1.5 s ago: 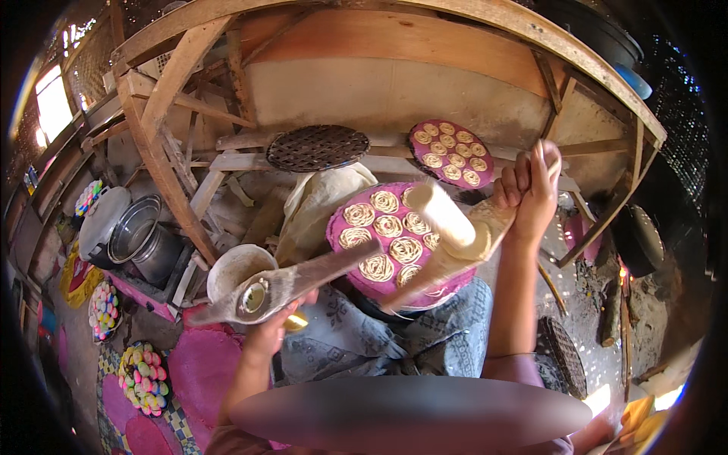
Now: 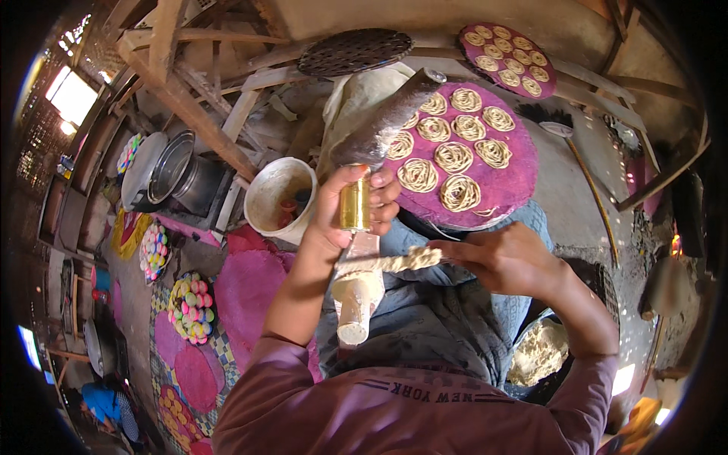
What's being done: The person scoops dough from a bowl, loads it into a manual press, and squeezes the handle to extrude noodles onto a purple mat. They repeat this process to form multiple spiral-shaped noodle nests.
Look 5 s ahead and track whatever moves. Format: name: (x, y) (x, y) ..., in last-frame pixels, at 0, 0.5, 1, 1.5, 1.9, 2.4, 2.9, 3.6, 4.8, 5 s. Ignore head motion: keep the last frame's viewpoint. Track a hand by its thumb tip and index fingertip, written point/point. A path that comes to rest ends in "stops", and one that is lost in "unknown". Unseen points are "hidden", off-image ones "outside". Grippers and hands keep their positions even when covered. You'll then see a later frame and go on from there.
wooden noodle press body with brass cylinder: (358, 182) (196, 223) (226, 275) (175, 204) (191, 194) (248, 181) (384, 184) (325, 186) (299, 212) (291, 196)
wooden press plunger with handles: (357, 290) (295, 258) (289, 219) (248, 232) (258, 228) (309, 193) (282, 196) (254, 217) hidden hidden
dough-coated spatula: (396, 262) (372, 273) (326, 275) (586, 349) (581, 347) (575, 345) (513, 182) (352, 166) (315, 148) (338, 224)
scooped lump of dough: hidden hidden hidden hidden hidden (563, 330) (428, 173) (318, 167) (315, 193) (303, 181)
left hand: (351, 163)/(364, 182) (184, 219)/(205, 217) (205, 277)/(207, 269) (204, 189)/(195, 179) (224, 184)/(221, 168) (273, 168)/(262, 146) (386, 166)/(379, 142) (344, 183)/(319, 155) (328, 193)/(305, 174) (319, 185)/(298, 164)
right hand: (469, 264)/(441, 243) (411, 290)/(403, 274) (370, 293)/(356, 288) (592, 364)/(591, 363) (571, 362)/(569, 365) (582, 355)/(581, 356) (566, 209)/(552, 174) (402, 175)/(368, 150) (401, 202)/(365, 153) (396, 250)/(374, 213)

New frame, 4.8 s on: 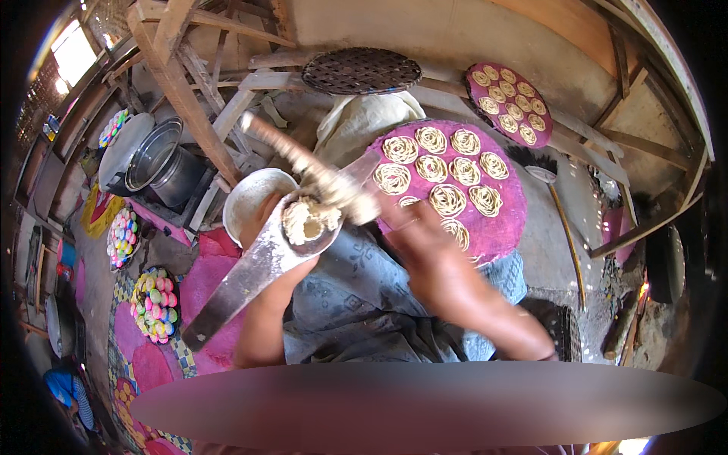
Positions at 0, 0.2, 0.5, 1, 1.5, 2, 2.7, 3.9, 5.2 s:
wooden noodle press body with brass cylinder: (290, 237) (282, 217) (288, 224) (149, 249) (189, 252) (206, 238) (195, 237) (352, 340) (432, 334)
wooden press plunger with handles: hidden hidden (236, 264) (247, 249) (277, 264) (290, 256) (283, 262) (395, 314) (464, 329)
dough-coated spatula: (324, 180) (331, 257) (353, 243) hidden hidden hidden hidden hidden hidden
scooped lump of dough: (308, 220) (297, 204) (309, 210) hidden hidden hidden hidden hidden hidden
left hand: (322, 221)/(301, 198) (312, 210)/(293, 185) (315, 214)/(295, 193) (129, 233)/(140, 211) (164, 234)/(178, 218) (184, 207)/(193, 194) (168, 214)/(187, 183) (393, 372)/(425, 348) (452, 359)/(475, 349)
right hand: (402, 247)/(377, 196) (386, 289)/(370, 251) (399, 286)/(390, 254) (551, 362)/(558, 351) (394, 311)/(397, 325) (401, 273)/(409, 278) (378, 310)/(385, 308) (415, 376)/(442, 292) (490, 404)/(442, 384)

